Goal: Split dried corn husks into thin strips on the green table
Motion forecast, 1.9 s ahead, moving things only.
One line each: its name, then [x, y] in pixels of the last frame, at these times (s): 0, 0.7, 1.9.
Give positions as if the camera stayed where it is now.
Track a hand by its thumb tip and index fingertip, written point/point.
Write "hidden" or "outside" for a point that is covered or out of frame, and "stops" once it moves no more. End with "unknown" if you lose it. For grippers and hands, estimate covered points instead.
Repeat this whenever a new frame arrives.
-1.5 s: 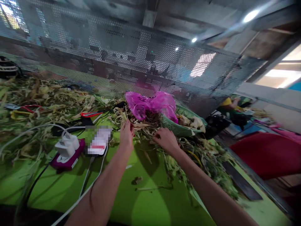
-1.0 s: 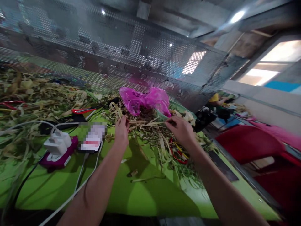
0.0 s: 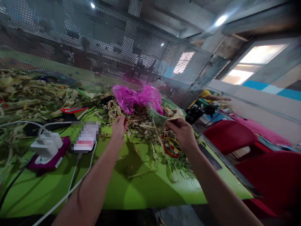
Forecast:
bunch of pale green husk strips: [118, 111] [128, 112] [118, 110]
left hand: [125, 113]/[127, 121] [135, 117]/[135, 124] [126, 113]/[127, 120]
right hand: [166, 122]/[167, 122] [166, 131]/[162, 127] [145, 136]/[142, 127]

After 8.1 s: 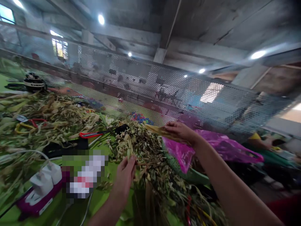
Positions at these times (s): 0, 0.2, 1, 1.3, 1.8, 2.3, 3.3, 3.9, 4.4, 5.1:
bunch of pale green husk strips: [129, 147] [125, 148] [137, 156] [140, 160] [137, 158] [141, 161] [139, 161] [148, 165] [115, 149] [141, 160]
broad yellow-brown corn husk: [162, 132] [169, 147] [149, 152] [151, 151] [151, 158] [151, 158] [148, 154] [159, 161] [120, 141] [156, 156]
left hand: [137, 154]/[137, 164] [136, 154]/[134, 154] [142, 166]/[142, 163] [145, 173]/[145, 163] [145, 168]/[144, 160] [153, 179]/[152, 172] [147, 174]/[148, 167] [154, 178]/[155, 172] [129, 153]/[127, 149] [150, 174]/[151, 167]
right hand: [165, 127]/[164, 130] [165, 138]/[164, 140] [181, 144]/[183, 148] [145, 175]/[152, 175] [157, 173]/[158, 180] [154, 177]/[156, 181] [152, 176]/[151, 174] [157, 173]/[158, 174] [171, 165]/[171, 167] [151, 174]/[148, 174]

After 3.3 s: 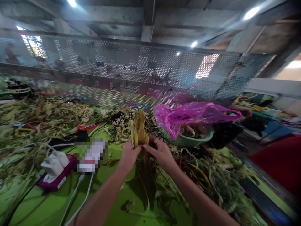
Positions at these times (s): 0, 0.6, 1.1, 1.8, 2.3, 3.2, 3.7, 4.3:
bunch of pale green husk strips: [134, 137] [142, 138] [111, 131] [135, 136] [137, 137] [139, 137] [129, 133] [128, 133]
broad yellow-brown corn husk: [141, 130] [151, 134] [114, 124] [147, 130] [148, 133] [149, 133] [141, 132] [135, 124]
left hand: [142, 145]/[143, 140] [147, 146]/[148, 142] [123, 131]/[122, 130] [144, 144]/[144, 139] [144, 146]/[145, 141] [142, 146]/[143, 141] [142, 139]/[140, 135] [140, 138]/[138, 136]
right hand: [146, 146]/[146, 145] [151, 143]/[152, 144] [163, 135]/[163, 137] [144, 144]/[143, 145] [146, 145]/[145, 145] [147, 144]/[146, 146] [155, 139]/[157, 142] [158, 140]/[157, 136]

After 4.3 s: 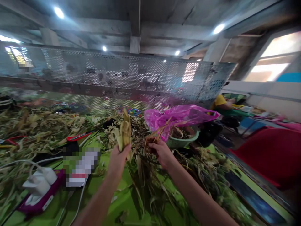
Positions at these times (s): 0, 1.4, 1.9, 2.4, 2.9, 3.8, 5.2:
bunch of pale green husk strips: [119, 139] [130, 143] [131, 142] [114, 137] [109, 137] [128, 143] [126, 142]
broad yellow-brown corn husk: [126, 130] [140, 137] [142, 137] [124, 136] [117, 133] [138, 139] [140, 140]
left hand: [131, 144]/[129, 141] [136, 151]/[138, 145] [135, 151]/[136, 148] [126, 140]/[124, 141] [120, 140]/[118, 138] [139, 150]/[138, 145] [139, 149]/[135, 146]
right hand: [148, 144]/[148, 140] [139, 151]/[139, 151] [138, 149]/[138, 147] [146, 140]/[150, 142] [154, 136]/[155, 137] [138, 149]/[138, 149] [138, 148]/[137, 148]

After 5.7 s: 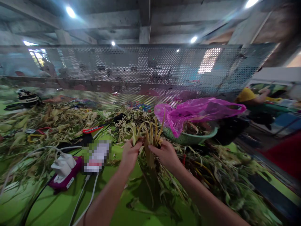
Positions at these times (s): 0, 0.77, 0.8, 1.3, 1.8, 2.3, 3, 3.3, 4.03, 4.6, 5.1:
bunch of pale green husk strips: [134, 134] [126, 131] [125, 131] [131, 133] [138, 136] [146, 137] [130, 132] [124, 132] [133, 133] [136, 134] [140, 137]
broad yellow-brown corn husk: [152, 137] [159, 136] [160, 135] [169, 132] [157, 138] [160, 136] [163, 134] [152, 128] hidden hidden hidden
left hand: [146, 139]/[145, 140] [138, 136]/[135, 137] [136, 135]/[133, 136] [141, 139]/[139, 139] [147, 141]/[148, 139] [155, 147]/[155, 146] [140, 139]/[140, 140] [134, 135]/[133, 137] [141, 138]/[141, 141] [144, 139]/[145, 143] [149, 142]/[150, 149]
right hand: [149, 145]/[148, 145] [157, 137]/[158, 138] [158, 136]/[159, 138] [164, 131]/[166, 134] [151, 139]/[153, 139] [151, 139]/[152, 138] [157, 130]/[156, 129] [146, 125]/[148, 125] [153, 132]/[154, 131] [146, 132]/[143, 134] [141, 140]/[143, 143]

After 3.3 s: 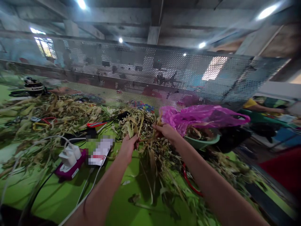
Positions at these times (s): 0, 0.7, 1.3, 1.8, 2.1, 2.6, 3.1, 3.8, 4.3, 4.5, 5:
bunch of pale green husk strips: [130, 130] [139, 132] [142, 133] [146, 137] [152, 139] [143, 133] [146, 132] [158, 141] [161, 143] [159, 139] [156, 139]
left hand: [141, 134]/[139, 136] [147, 138]/[146, 140] [151, 139]/[151, 143] [156, 142]/[154, 149] [158, 147]/[154, 154] [149, 138]/[148, 147] unknown
right hand: [152, 125]/[154, 126] [158, 133]/[158, 132] [153, 132]/[150, 133] [148, 140]/[148, 143] [155, 133]/[156, 134] [166, 125]/[167, 124] [148, 139]/[146, 137] [168, 123]/[167, 132] [171, 121]/[173, 134] [155, 132]/[161, 143] [154, 133]/[153, 137]

